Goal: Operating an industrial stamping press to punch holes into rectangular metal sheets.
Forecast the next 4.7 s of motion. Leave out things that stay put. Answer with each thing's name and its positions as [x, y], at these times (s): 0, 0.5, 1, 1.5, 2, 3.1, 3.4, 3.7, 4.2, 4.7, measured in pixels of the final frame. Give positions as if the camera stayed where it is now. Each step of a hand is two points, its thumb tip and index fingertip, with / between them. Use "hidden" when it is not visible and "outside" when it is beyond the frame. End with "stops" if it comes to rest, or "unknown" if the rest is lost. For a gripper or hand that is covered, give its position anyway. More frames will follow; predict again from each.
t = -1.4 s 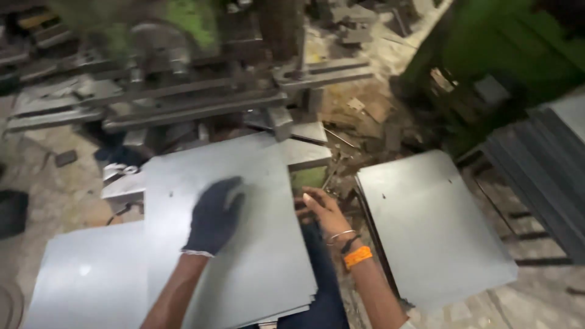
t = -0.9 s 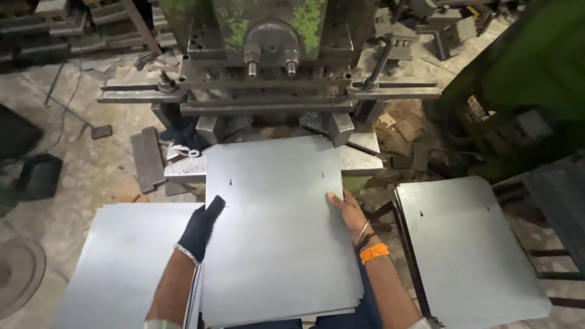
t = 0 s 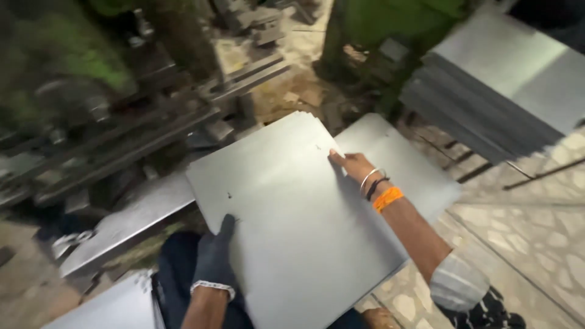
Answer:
bundle of punched metal sheets: [294, 219] [367, 179] [369, 178] [370, 171] stops
blank rectangular metal sheet: [105, 309] [105, 309] [105, 309] [105, 309] [105, 309] outside outside outside [168, 233] [192, 210]
left hand: [227, 224]/[227, 235] [325, 180]/[324, 189] [338, 191]/[332, 194] [307, 198]/[298, 185] [93, 308]/[95, 294] outside outside outside [61, 290]/[59, 282] [86, 266]/[87, 257]
right hand: [330, 155]/[341, 162] [408, 119]/[417, 120] [373, 158]/[384, 141] [321, 182]/[327, 169] [111, 297]/[109, 295] outside outside outside [197, 202]/[196, 190] [228, 179]/[225, 172]

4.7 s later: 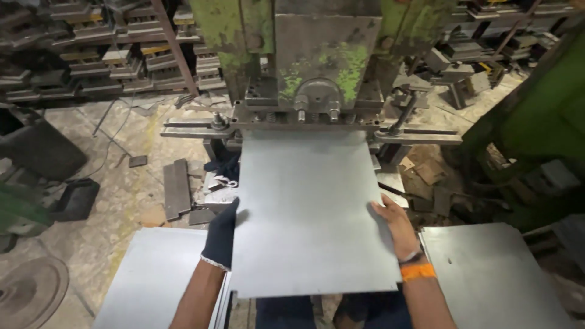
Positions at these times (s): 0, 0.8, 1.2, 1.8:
blank rectangular metal sheet: [311, 210] [303, 186] stops
left hand: [236, 206]/[236, 199] [252, 180]/[247, 174] [253, 176]/[246, 173] [261, 176]/[252, 173]
right hand: [373, 207]/[370, 199] [362, 171]/[361, 168] [356, 171]/[359, 172] [357, 168]/[358, 164]

